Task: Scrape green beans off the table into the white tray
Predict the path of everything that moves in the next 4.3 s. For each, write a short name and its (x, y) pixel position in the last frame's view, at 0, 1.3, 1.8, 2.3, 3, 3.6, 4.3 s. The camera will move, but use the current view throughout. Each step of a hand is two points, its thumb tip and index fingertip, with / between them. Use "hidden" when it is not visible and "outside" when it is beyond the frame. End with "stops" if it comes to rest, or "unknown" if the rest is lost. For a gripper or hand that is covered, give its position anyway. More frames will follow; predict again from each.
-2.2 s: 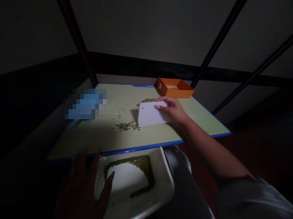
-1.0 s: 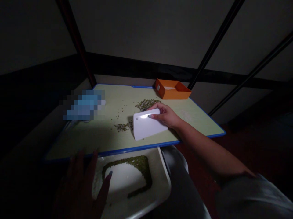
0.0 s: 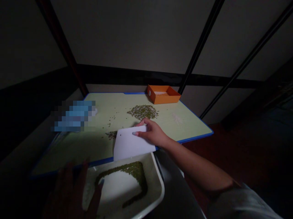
white plastic scraper: (133, 142) (144, 127) (145, 125) (145, 126) (146, 126) (146, 128) (146, 129)
right hand: (132, 135)/(139, 128) (145, 120)/(151, 117) (148, 118)/(153, 116) (148, 119)/(152, 116) (149, 119)/(154, 116) (149, 120)/(154, 118) (148, 121)/(153, 119)

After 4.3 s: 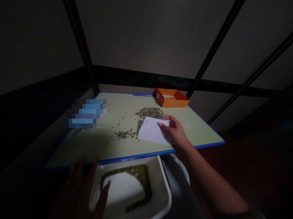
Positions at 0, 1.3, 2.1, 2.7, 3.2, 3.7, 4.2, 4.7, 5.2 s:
white plastic scraper: (155, 131) (155, 130) (151, 132) (148, 139) (148, 135) (152, 135) (153, 138) (159, 134) (154, 135)
right hand: (158, 123)/(163, 121) (158, 123)/(163, 122) (155, 126)/(159, 122) (151, 133)/(153, 126) (152, 130)/(155, 124) (157, 128)/(161, 123) (159, 131)/(162, 128) (165, 129)/(169, 128) (160, 129)/(163, 128)

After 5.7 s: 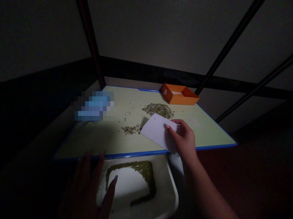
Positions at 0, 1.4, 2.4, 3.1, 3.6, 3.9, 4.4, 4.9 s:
white plastic scraper: (160, 131) (156, 129) (153, 130) (146, 137) (146, 133) (138, 137) (163, 122) (152, 134)
right hand: (166, 125)/(170, 124) (160, 122)/(164, 121) (157, 123)/(160, 121) (148, 129)/(151, 125) (151, 126)/(154, 122) (143, 130)/(145, 125) (167, 116)/(171, 113) (159, 128)/(162, 126)

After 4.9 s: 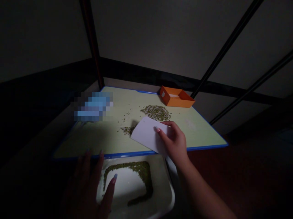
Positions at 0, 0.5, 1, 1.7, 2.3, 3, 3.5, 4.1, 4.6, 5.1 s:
white plastic scraper: (151, 134) (160, 132) (157, 131) (152, 129) (151, 129) (152, 129) (152, 128) (149, 128) stops
right hand: (158, 128)/(160, 127) (166, 126)/(169, 126) (163, 126)/(166, 125) (157, 125)/(160, 123) (157, 125)/(160, 122) (157, 125)/(160, 121) (158, 124)/(160, 120) (155, 124)/(157, 120) (155, 122)/(157, 118) (155, 121)/(158, 118)

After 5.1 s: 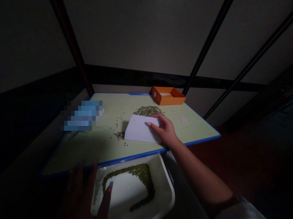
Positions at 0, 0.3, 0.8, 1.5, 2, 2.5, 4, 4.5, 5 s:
white plastic scraper: (142, 129) (142, 131) (142, 131) (139, 132) (141, 131) (143, 130) (138, 135) (138, 136) (136, 139)
right hand: (147, 123)/(149, 120) (147, 125)/(148, 121) (147, 126)/(149, 122) (145, 126)/(147, 121) (145, 125)/(147, 122) (147, 123)/(150, 120) (143, 129)/(145, 124) (142, 129)/(145, 125) (140, 130)/(143, 126)

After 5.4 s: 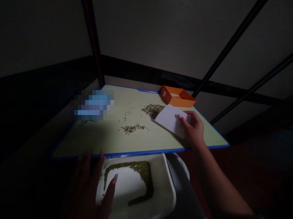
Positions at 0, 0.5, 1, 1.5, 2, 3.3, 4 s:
white plastic scraper: (173, 120) (167, 126) (168, 127) (167, 127) (165, 128) (153, 130) (152, 127)
right hand: (179, 116)/(182, 115) (174, 121)/(177, 119) (174, 121)/(177, 120) (173, 121)/(176, 120) (171, 123)/(174, 120) (160, 124)/(163, 121) (158, 121)/(161, 119)

